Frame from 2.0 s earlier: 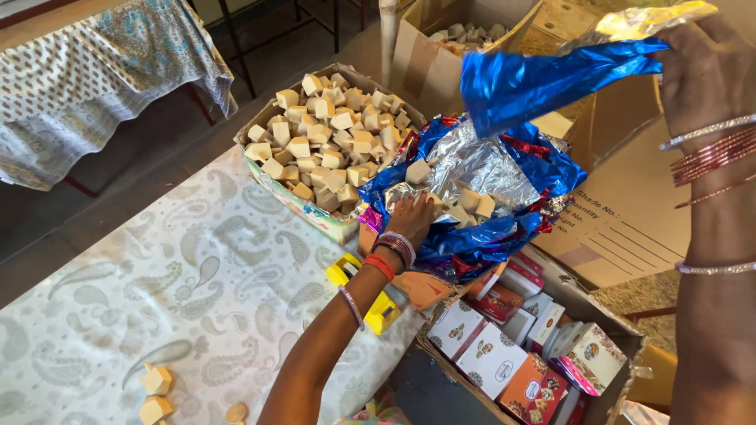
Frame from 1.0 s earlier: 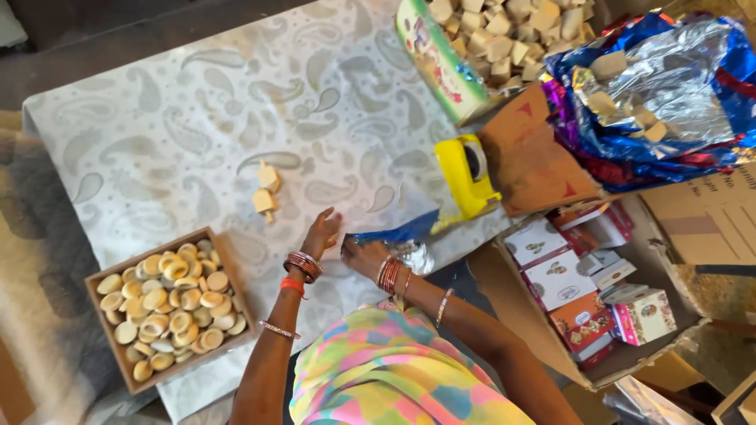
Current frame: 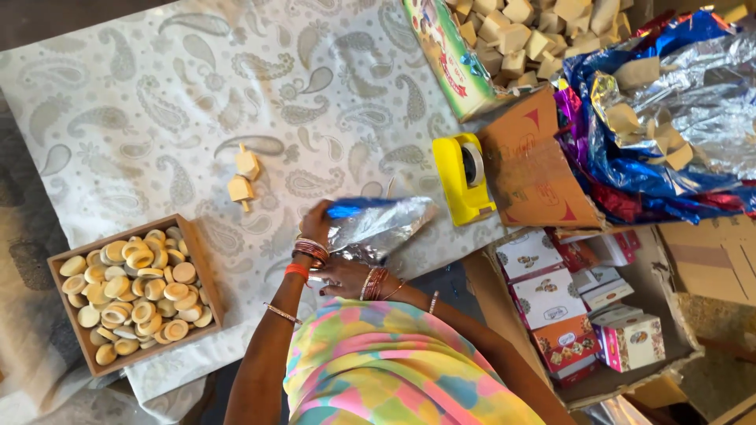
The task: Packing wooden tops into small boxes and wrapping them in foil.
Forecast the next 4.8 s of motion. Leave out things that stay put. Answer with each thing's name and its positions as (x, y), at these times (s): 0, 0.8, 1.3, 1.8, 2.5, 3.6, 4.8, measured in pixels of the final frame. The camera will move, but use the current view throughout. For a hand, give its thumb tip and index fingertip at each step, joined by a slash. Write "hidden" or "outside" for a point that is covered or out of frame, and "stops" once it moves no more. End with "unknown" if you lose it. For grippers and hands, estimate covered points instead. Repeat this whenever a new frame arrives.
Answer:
blue and silver foil sheet: (376, 227) (368, 211) (369, 209) (359, 215) (358, 213) (350, 208) (352, 215)
left hand: (333, 216)/(338, 209) (313, 200)/(312, 208) (315, 230)/(302, 210) (289, 248)/(282, 227) (335, 193)/(330, 179) (328, 241)/(309, 177) (329, 242)/(312, 183)
right hand: (324, 292)/(311, 276) (348, 208)/(340, 195) (324, 216)/(326, 181) (313, 235)/(307, 193) (318, 228)/(312, 193) (398, 284)/(379, 263) (373, 316)/(359, 298)

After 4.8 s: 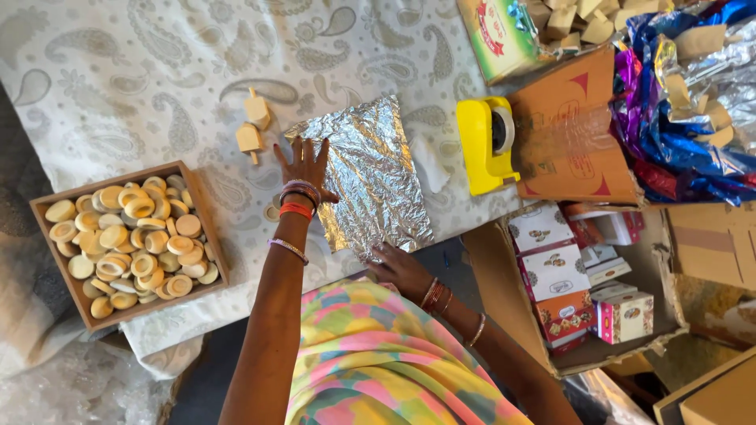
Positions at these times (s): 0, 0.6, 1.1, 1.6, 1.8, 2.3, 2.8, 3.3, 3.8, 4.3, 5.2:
blue and silver foil sheet: (364, 177) (358, 186) (360, 203) (374, 193) (364, 197) (384, 185) (378, 180) (380, 180) (371, 166) (369, 161) (376, 179)
white and pink box lid: (554, 272) (554, 272) (554, 272) (554, 272) (554, 272) (555, 282) (565, 292) (414, 215) (384, 184) (385, 178) (380, 178)
clear plastic box tray: hidden hidden hidden hidden hidden hidden hidden (411, 211) (383, 184) (383, 179) hidden
left hand: (337, 204)/(324, 138) (326, 222)/(312, 148) (309, 203)/(311, 153) (341, 210)/(331, 154) (341, 193)/(324, 145) (353, 179)/(329, 125) (354, 189)/(338, 123) (352, 194)/(343, 134) (349, 192)/(334, 123) (349, 188)/(325, 147) (337, 184)/(333, 148)
right hand: (378, 283)/(365, 264) (376, 190)/(370, 160) (402, 181)/(402, 156) (551, 273)/(557, 267) (584, 278)/(615, 276) (566, 276)/(581, 274) (573, 287)/(596, 282) (426, 230)/(426, 195) (394, 224)/(388, 193) (378, 214)/(409, 160) (381, 218)/(387, 183)

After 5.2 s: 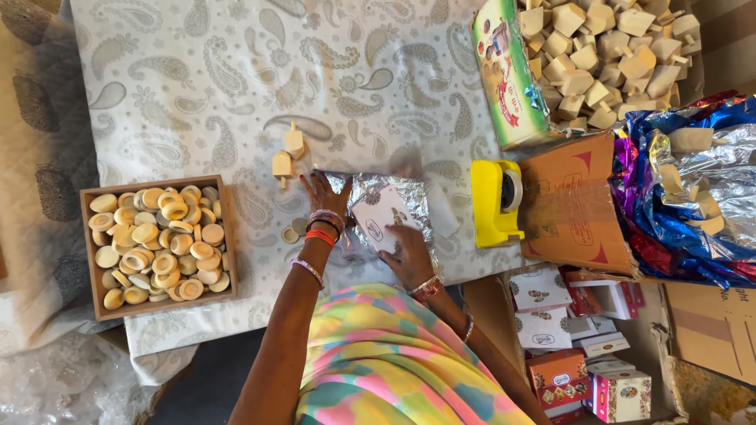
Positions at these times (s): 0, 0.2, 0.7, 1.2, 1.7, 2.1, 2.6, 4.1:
blue and silver foil sheet: (380, 218) (381, 219) (382, 221) (380, 227) (382, 225) (375, 224) (395, 234) (390, 230)
white and pink box lid: (383, 217) (381, 224) (374, 214) (409, 197) (465, 157) (444, 169) (444, 169) hidden
wooden spinning top: (294, 142) (294, 142) (294, 142) (294, 142) (294, 142) (294, 142) (293, 139) (508, 312)
left hand: (344, 218)/(345, 185) (341, 216)/(343, 189) (348, 238)/(345, 181) (347, 240)/(346, 184) (347, 238)/(344, 185) (345, 238)/(341, 185) (346, 206)/(345, 192) (362, 240)/(359, 190)
right hand: (379, 255)/(389, 223) (379, 261)/(394, 212) (376, 246)/(397, 202) (424, 221)/(422, 204) (504, 173)/(462, 161) (434, 184)/(422, 186) (302, 162)/(274, 138) (505, 326)/(535, 307)

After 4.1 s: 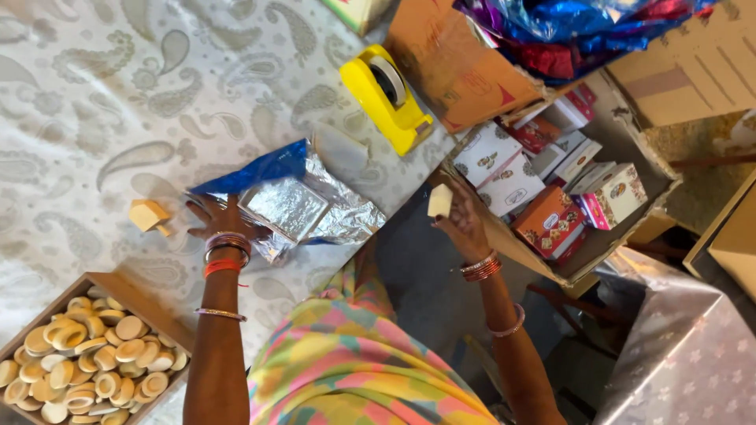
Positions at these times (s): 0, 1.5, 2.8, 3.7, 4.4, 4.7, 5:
blue and silver foil sheet: (293, 203) (301, 196) (287, 203) (298, 201) (310, 195) (296, 195) (298, 197)
wooden spinning top: (439, 201) (275, 201) (259, 200) stops
wooden spinning top: (148, 215) (148, 215) (148, 215) (148, 215) (148, 196) (280, 226) (281, 227)
left hand: (272, 232)/(232, 189) (283, 224)/(243, 177) (275, 227)/(229, 170) (274, 223)/(233, 180) (266, 211)/(233, 175) (269, 217)/(235, 173) (274, 225)/(237, 178)
right hand: (442, 217)/(457, 180) (289, 217)/(274, 189) (322, 195)/(306, 182) (254, 196)/(226, 188) (163, 202)/(138, 187) (280, 235)/(268, 208) (284, 239)/(273, 206)

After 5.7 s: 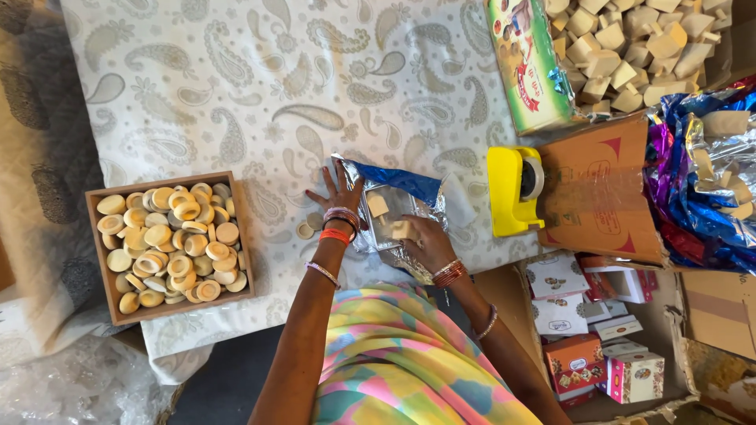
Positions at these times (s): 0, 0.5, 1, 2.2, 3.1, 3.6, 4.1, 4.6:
wooden spinning top: (403, 230) (398, 236) (387, 239) stops
right hand: (405, 242)/(405, 218) (405, 230)/(418, 217) (392, 230)/(403, 235) (449, 241)/(448, 231) (483, 306)/(483, 301) (490, 309)/(492, 301) (491, 311)/(490, 304) (503, 307)/(503, 301)

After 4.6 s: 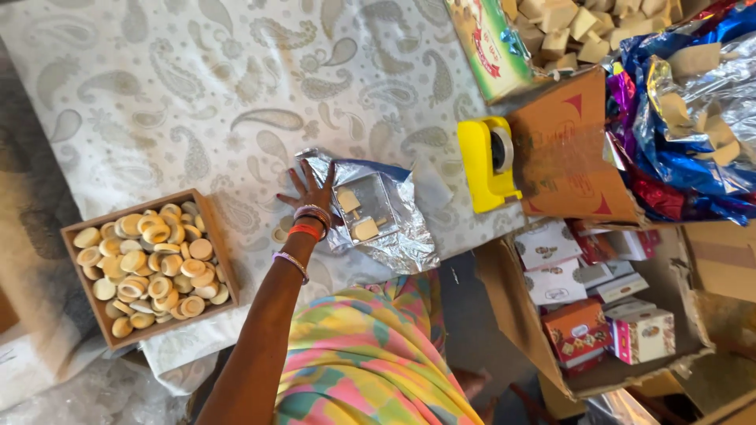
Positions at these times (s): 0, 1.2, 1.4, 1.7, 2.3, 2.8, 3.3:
blue and silver foil sheet: (372, 213) (373, 207) (371, 211) (366, 212) (366, 203) (364, 196) (362, 205)
white and pink box lid: hidden (517, 289) (476, 194) (432, 137) (421, 130) stops
small wooden disc: (283, 225) (283, 225) (283, 225) (283, 225) (283, 225) (317, 205) (355, 184)
left hand: (342, 226)/(332, 168) (340, 225)/(327, 172) (339, 228)/(326, 173) (334, 226)/(321, 174) (336, 228)/(321, 165) (326, 182)/(312, 169) (312, 189)/(316, 163)
right hand: (492, 274)/(493, 267) (493, 287)/(500, 278) (486, 227)/(495, 218) (437, 153)/(440, 157) (417, 165)/(426, 153) (269, 239)/(260, 234) (359, 190)/(352, 178)

